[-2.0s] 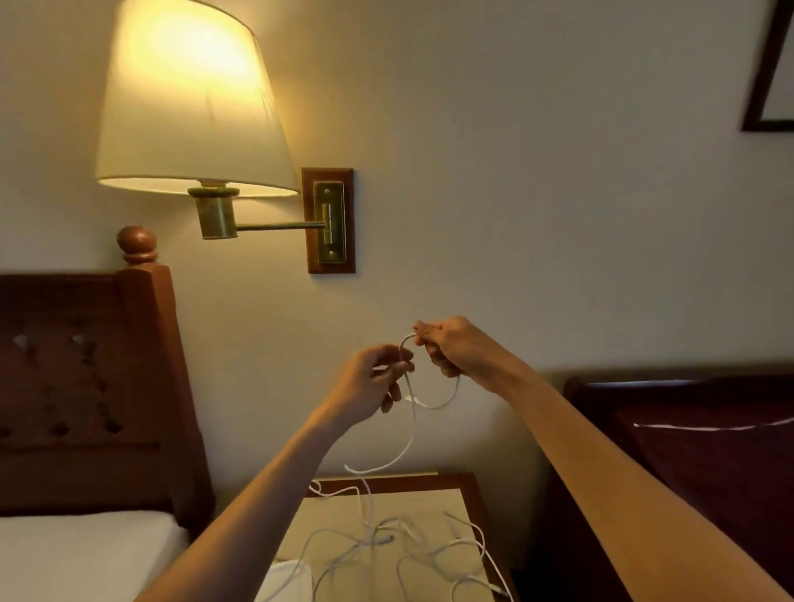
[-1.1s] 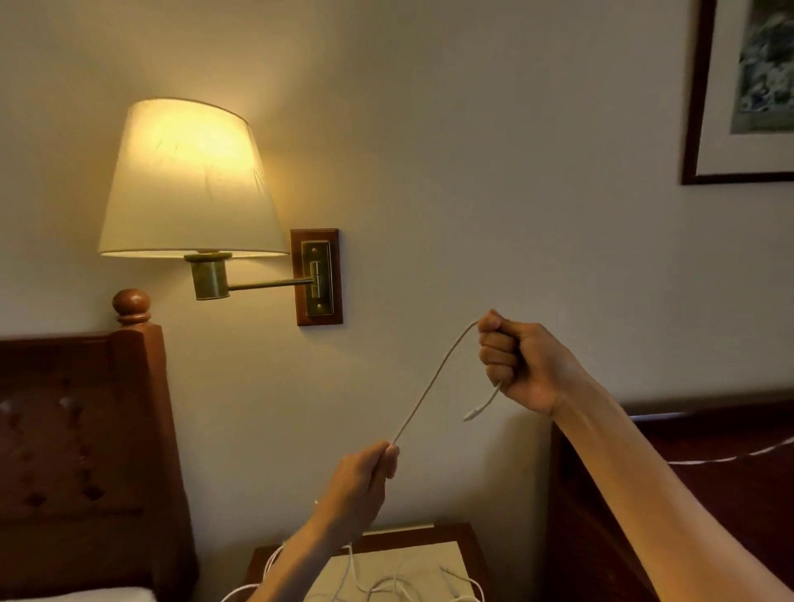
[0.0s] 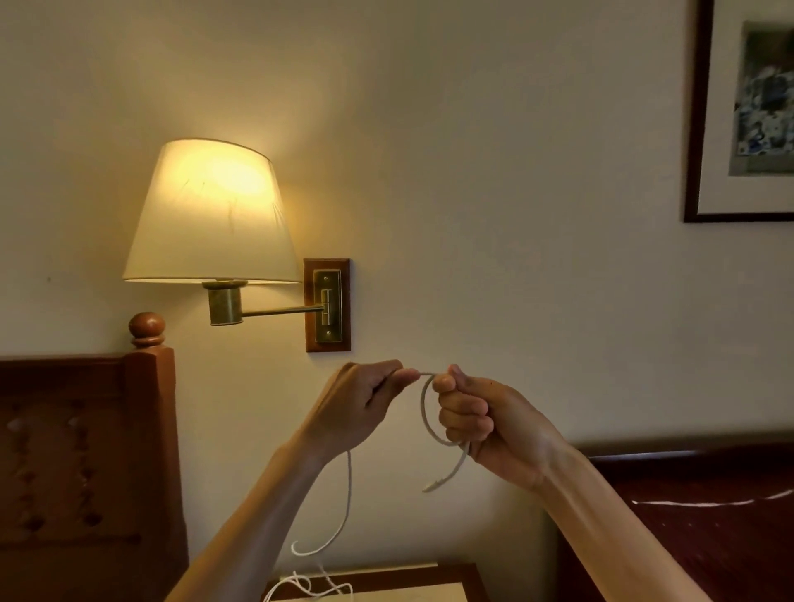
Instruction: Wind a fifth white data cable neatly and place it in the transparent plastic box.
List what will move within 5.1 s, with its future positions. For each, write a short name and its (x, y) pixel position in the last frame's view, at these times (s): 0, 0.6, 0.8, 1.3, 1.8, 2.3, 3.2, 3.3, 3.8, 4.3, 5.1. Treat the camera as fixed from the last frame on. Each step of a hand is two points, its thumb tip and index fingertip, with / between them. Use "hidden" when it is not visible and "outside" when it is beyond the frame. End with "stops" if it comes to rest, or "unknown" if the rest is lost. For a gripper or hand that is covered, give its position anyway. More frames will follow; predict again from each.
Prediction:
white data cable: (428, 403) (452, 425) (443, 448) (409, 431) (441, 428) (425, 494) (438, 456) (432, 469) (416, 456) (406, 458) (391, 445)
left hand: (415, 371)/(402, 398) (456, 488)/(420, 516) (433, 431)/(427, 446) (397, 390)/(383, 415) (393, 517)/(355, 548) (404, 439)/(402, 459) (433, 582)/(407, 600) (433, 530)/(414, 566) (373, 452)/(387, 454) (384, 437)/(393, 432) (399, 450)/(392, 472)
right hand: (451, 364)/(449, 385) (439, 363)/(421, 389) (424, 393)/(403, 434) (429, 392)/(433, 413) (459, 390)/(457, 408) (412, 448)/(396, 492) (432, 400)/(417, 429) (420, 422)/(407, 455) (431, 418)/(430, 452) (414, 416)/(402, 442) (405, 401)/(396, 419)

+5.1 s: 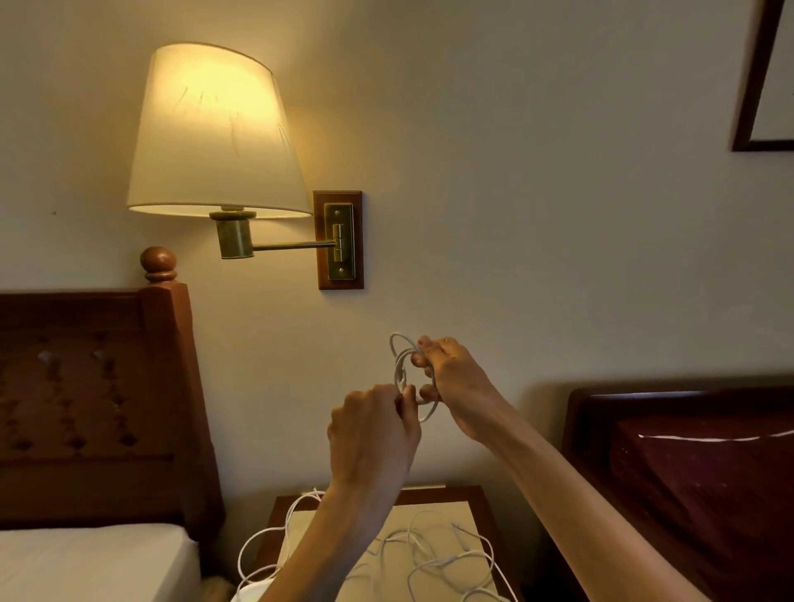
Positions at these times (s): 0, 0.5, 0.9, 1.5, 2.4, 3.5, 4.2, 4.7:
white data cable: (408, 374) (414, 370) (409, 390) (395, 373) (405, 381) (393, 389) (380, 601) outside
left hand: (417, 378)/(409, 398) (426, 443)/(412, 491) (376, 352)/(394, 367) (374, 338)/(389, 361) (384, 351)/(397, 383) (366, 382)/(392, 397) (369, 585)/(374, 590) outside
right hand: (422, 331)/(413, 349) (421, 321)/(414, 342) (400, 342)/(401, 366) (422, 377)/(413, 381) (407, 384)/(418, 379) (415, 402)/(420, 384) (392, 565)/(383, 572) outside

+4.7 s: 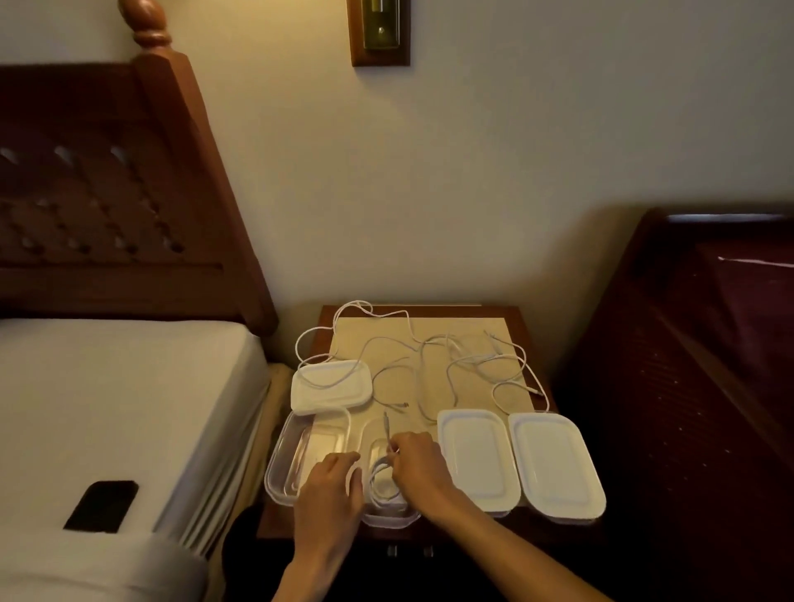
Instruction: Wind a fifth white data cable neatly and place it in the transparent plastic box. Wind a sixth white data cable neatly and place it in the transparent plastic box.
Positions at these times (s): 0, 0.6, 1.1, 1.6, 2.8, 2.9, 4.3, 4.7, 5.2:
white data cable: (386, 479) (383, 484) (396, 486) (393, 464) (393, 464) (393, 464) hidden hidden hidden
white data cable: (434, 362) (434, 362) (434, 362) (434, 362) (462, 237) (471, 224) (538, 1) (509, 32) (413, 75)
left hand: (358, 475)/(361, 459) (365, 480)/(368, 461) (398, 503)/(393, 500) (397, 449)/(393, 453) (458, 252)/(471, 221) (467, 226)/(477, 224) outside outside outside
right hand: (394, 451)/(393, 461) (393, 458)/(391, 452) (396, 459)/(393, 457) (423, 420)/(420, 423) (478, 226)/(476, 228) (482, 214)/(479, 217) outside/(578, 54) (610, 71)/(598, 117) outside

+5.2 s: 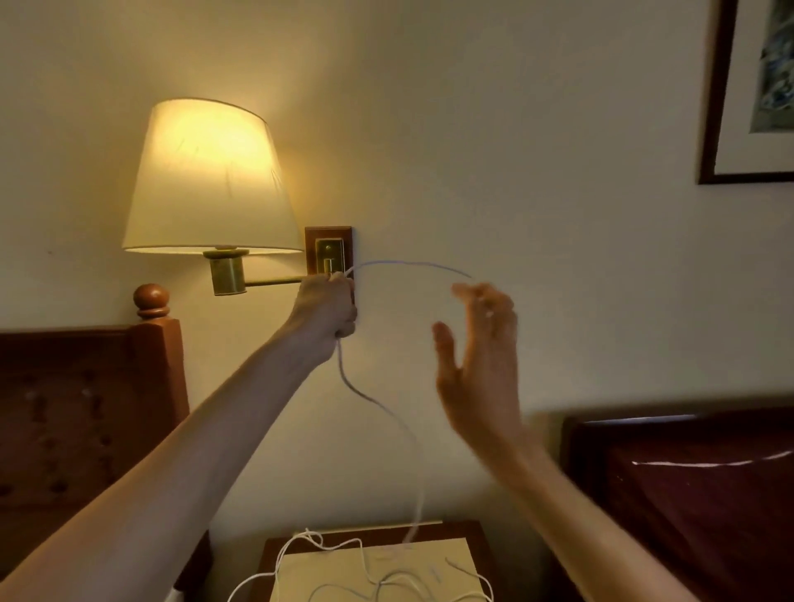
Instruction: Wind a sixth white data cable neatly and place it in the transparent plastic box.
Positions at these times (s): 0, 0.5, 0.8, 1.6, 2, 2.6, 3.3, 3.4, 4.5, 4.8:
white data cable: (344, 366) (360, 412) (431, 413) (378, 364) (456, 412) (438, 354) (452, 398) (447, 401) (433, 441) (423, 420)
left hand: (338, 282)/(355, 285) (259, 342)/(271, 343) (318, 375)/(307, 383) (344, 359)/(339, 371) (442, 425)/(414, 445) (408, 329)/(403, 357) (451, 411)/(437, 433) (435, 386)/(422, 406) (425, 427)/(408, 445) (373, 381)/(352, 396)
right hand: (433, 324)/(455, 285) (447, 424)/(444, 463) (442, 401)/(443, 434) (490, 365)/(494, 378) (464, 324)/(446, 340) (466, 320)/(464, 333) (440, 351)/(426, 381) (436, 356)/(420, 390) (414, 398)/(406, 432) (434, 376)/(438, 403)

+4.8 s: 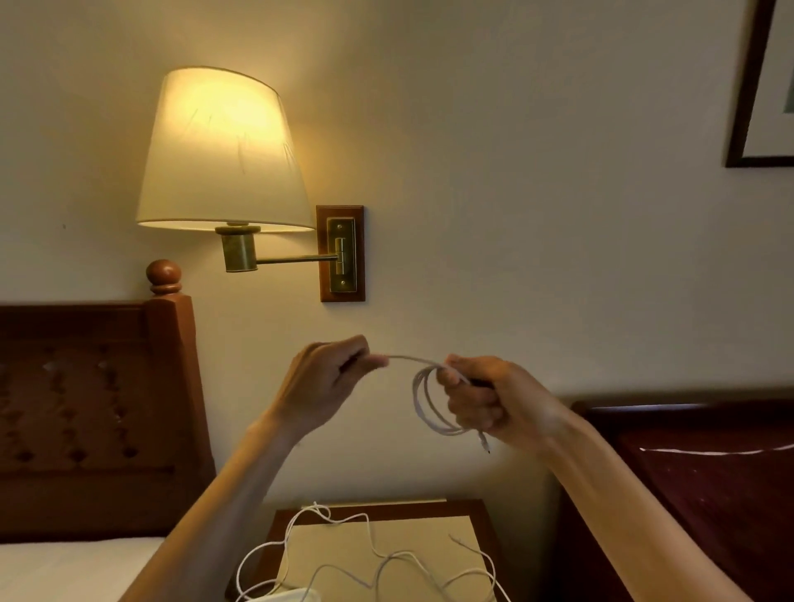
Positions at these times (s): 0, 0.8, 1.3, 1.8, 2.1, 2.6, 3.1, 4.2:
white data cable: (435, 398) (435, 413) (419, 413) (410, 407) (409, 397) (414, 403) (407, 409) (404, 418)
left hand: (386, 359)/(365, 373) (418, 394)/(416, 410) (392, 380)/(404, 373) (396, 382)/(409, 398) (402, 380)/(414, 370) (406, 388)/(396, 377) (398, 393)/(385, 386) (389, 373)/(391, 413)
right hand: (448, 355)/(452, 382) (423, 377)/(415, 407) (412, 372)/(419, 407) (415, 358)/(414, 396) (419, 350)/(410, 387) (428, 353)/(413, 388) (407, 370)/(400, 387) (407, 376)/(393, 386)

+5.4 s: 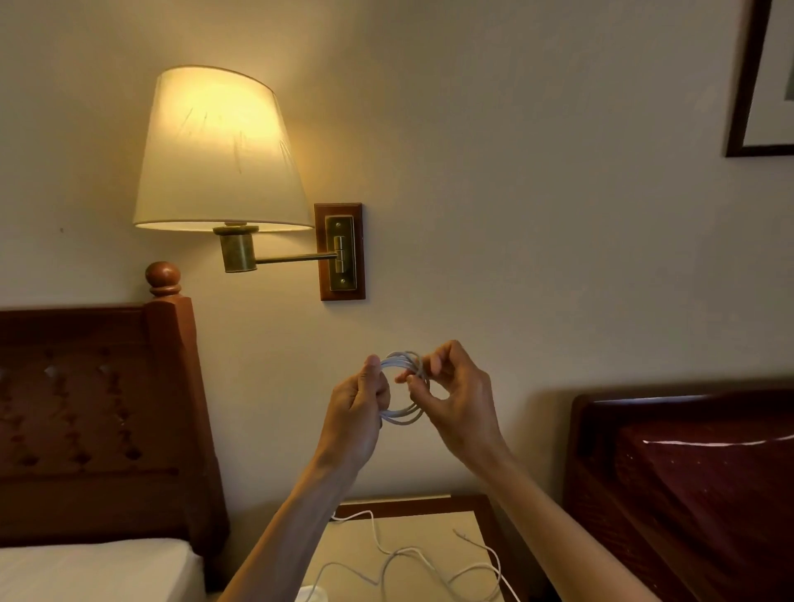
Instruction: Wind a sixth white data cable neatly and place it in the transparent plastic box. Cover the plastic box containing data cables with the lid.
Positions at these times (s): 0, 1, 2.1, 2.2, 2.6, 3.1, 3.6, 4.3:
white data cable: (402, 387) (392, 415) outside outside outside stops
white plastic lid: (311, 595) (311, 595) (311, 595) (311, 595) (311, 595) (260, 601) (262, 589) outside
left hand: (372, 357)/(384, 400) (367, 384)/(382, 418) outside outside outside outside outside outside
right hand: (411, 379)/(428, 373) (409, 411)/(403, 399) outside outside outside outside outside outside

